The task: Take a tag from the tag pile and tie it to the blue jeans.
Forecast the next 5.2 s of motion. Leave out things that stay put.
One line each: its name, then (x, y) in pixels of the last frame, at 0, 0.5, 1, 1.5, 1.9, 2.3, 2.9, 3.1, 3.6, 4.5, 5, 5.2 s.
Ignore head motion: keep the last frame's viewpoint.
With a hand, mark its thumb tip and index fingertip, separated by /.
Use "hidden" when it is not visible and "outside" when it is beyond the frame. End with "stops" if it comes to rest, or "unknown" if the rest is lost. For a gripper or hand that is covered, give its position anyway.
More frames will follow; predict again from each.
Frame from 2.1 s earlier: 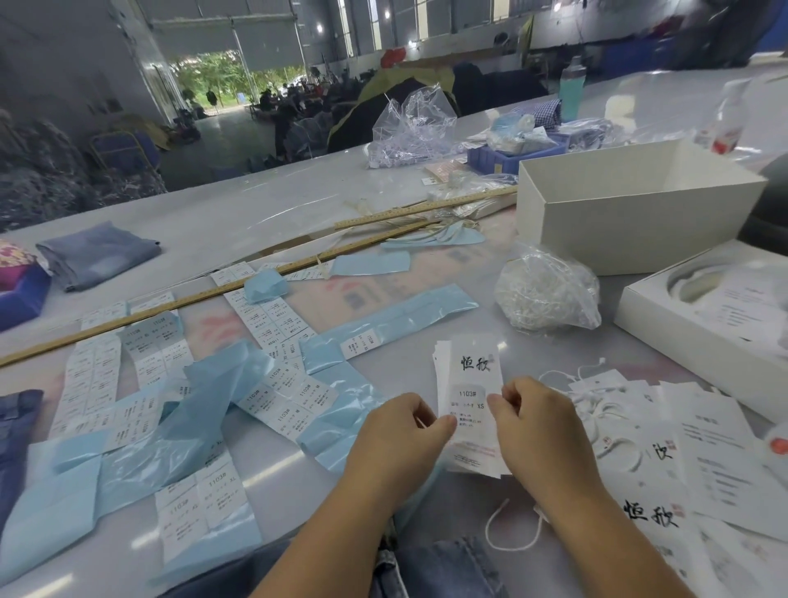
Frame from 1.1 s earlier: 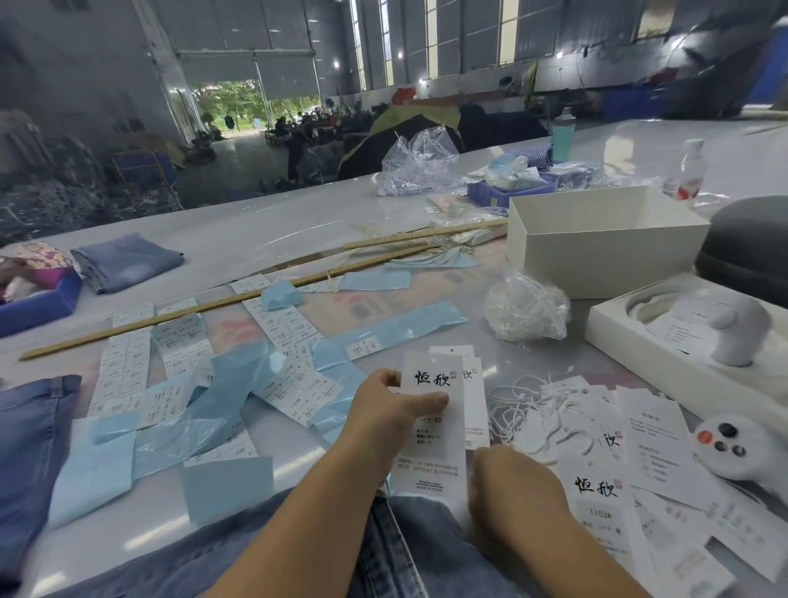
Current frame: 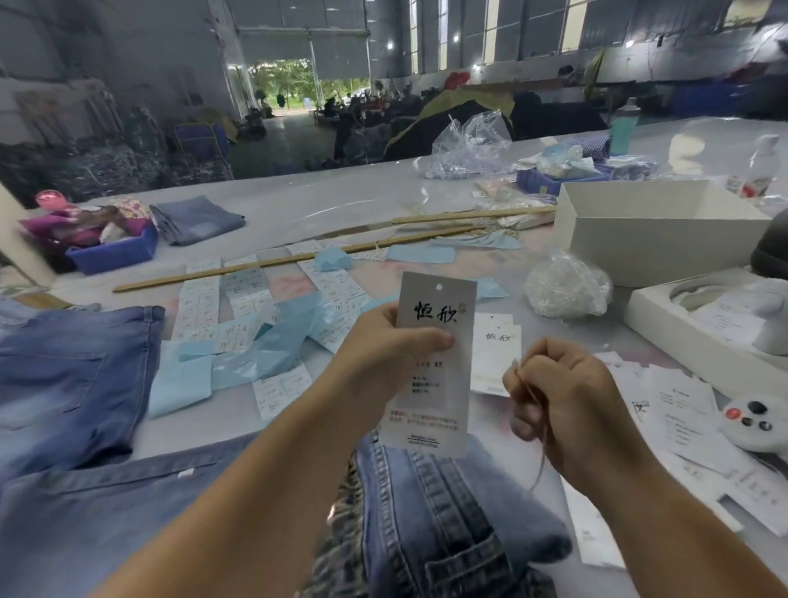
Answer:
white paper hang tag: (431, 366) (423, 471) (461, 588) outside outside outside outside outside outside outside outside outside
white tag string: (543, 444) (534, 459) (523, 477) (510, 498) (522, 500) (523, 507) (520, 511) (517, 517) (486, 552) (462, 569) (421, 525) (422, 520)
left hand: (449, 340)/(450, 323) (476, 424)/(460, 405) (455, 494)/(476, 480) (484, 554)/(501, 523) (485, 561)/(504, 517) (485, 562)/(501, 515) (487, 575)/(511, 538) (465, 552)/(507, 520) (456, 515)/(471, 550) (458, 556)/(443, 562) (406, 523)/(441, 525) (415, 515)/(440, 517)
right hand: (513, 381)/(523, 386) (454, 413)/(458, 440) (498, 452)/(481, 462) (491, 502)/(483, 477) (488, 499)/(480, 513) (492, 503)/(493, 550) (489, 507)/(490, 549) (484, 509)/(489, 553) (490, 526)/(472, 548) (462, 587)/outside (446, 556)/(445, 582) (443, 547)/(433, 568)

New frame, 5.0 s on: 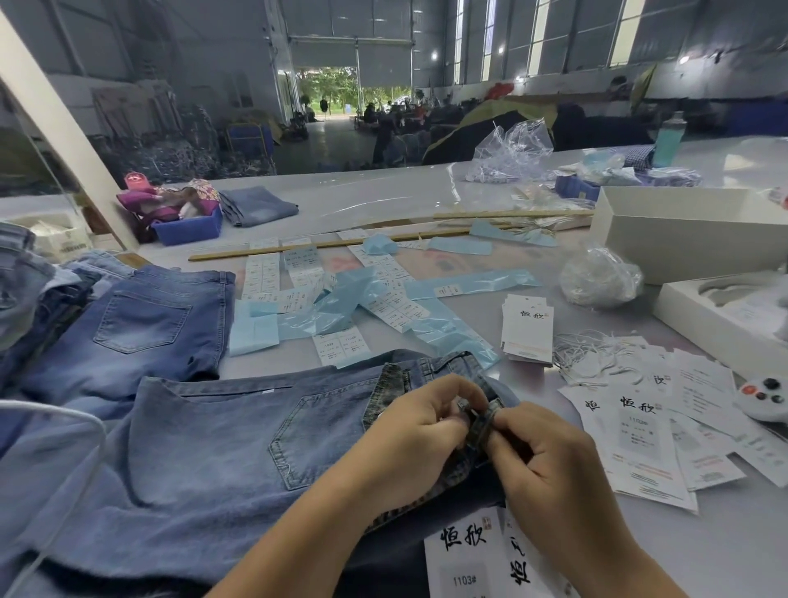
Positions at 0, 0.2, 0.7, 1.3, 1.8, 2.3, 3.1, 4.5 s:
white paper hang tag: (539, 557) (532, 549) (538, 546) (506, 512) (539, 507) (513, 513) (528, 515) (523, 507)
white tag string: (474, 413) (475, 412) (477, 411) (519, 434) (559, 413) (557, 438) (548, 411) (528, 401)
left hand: (461, 414)/(491, 412) (468, 411)/(490, 408) (475, 415)/(487, 417) (510, 392)/(516, 400) (548, 400)/(555, 414) (527, 401)/(528, 420) (543, 403)/(538, 420) (531, 409)/(528, 425)
right hand: (493, 435)/(492, 452) (490, 431)/(482, 444) (484, 429)/(485, 444) (552, 438)/(530, 419) (547, 417)/(536, 368) (572, 440)/(575, 439) (559, 415)/(566, 399) (548, 424)/(550, 407)

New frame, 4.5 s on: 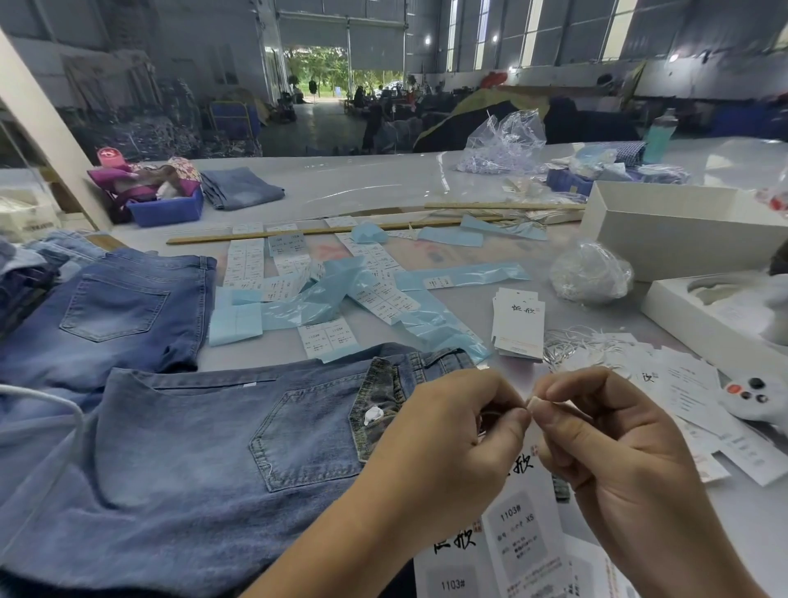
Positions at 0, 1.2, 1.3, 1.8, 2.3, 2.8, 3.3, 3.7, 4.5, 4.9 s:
white paper hang tag: (522, 518) (527, 529) (533, 531) (523, 523) (520, 526) (543, 523) (534, 525) (527, 517) (523, 514) (521, 508)
white tag string: (528, 404) (514, 414) (513, 415) (521, 412) (522, 412) (510, 415) (503, 419) (513, 422) (510, 415) (503, 409)
left hand: (529, 412)/(527, 429) (519, 415)/(516, 426) (518, 418)/(517, 429) (522, 413)/(522, 426) (521, 412)/(522, 423) (516, 417)/(511, 424) (511, 418)/(505, 428) (504, 407)/(504, 421) (510, 415)/(510, 421) (500, 419)/(505, 427)
right hand: (555, 433)/(551, 411) (539, 427)/(514, 416) (535, 424)/(513, 415) (549, 424)/(524, 405) (549, 439)/(516, 411) (534, 426)/(503, 408) (527, 431)/(498, 414) (532, 413)/(513, 412) (520, 431)/(515, 397) (532, 422)/(501, 399)

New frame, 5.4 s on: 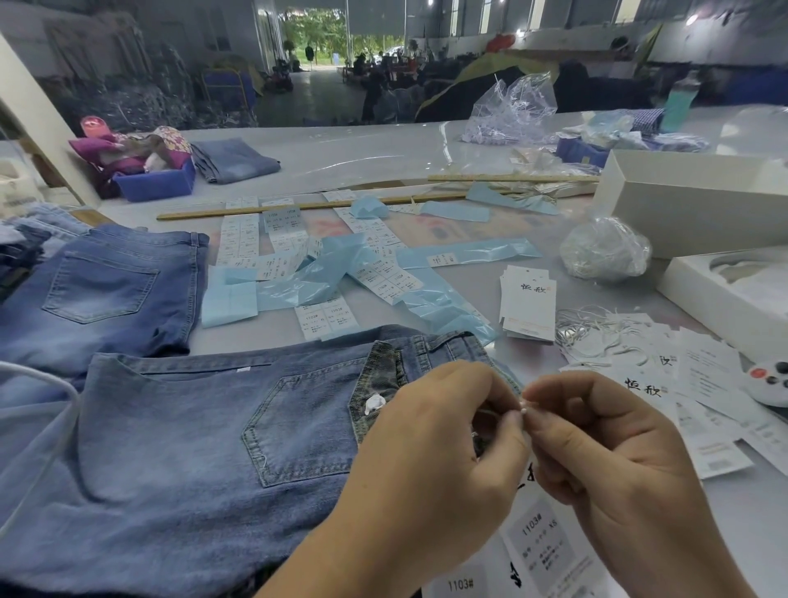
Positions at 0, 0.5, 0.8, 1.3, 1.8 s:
white tag string: (523, 406) (534, 413) (534, 411) (530, 408) (516, 433)
left hand: (530, 414)/(526, 422) (537, 419)/(531, 435) (539, 413)/(533, 429) (546, 413)/(534, 420) (514, 417)/(511, 422)
right hand: (547, 431)/(515, 400) (580, 445)/(545, 403) (577, 450)/(546, 407) (568, 442)/(535, 406) (511, 438)/(518, 427)

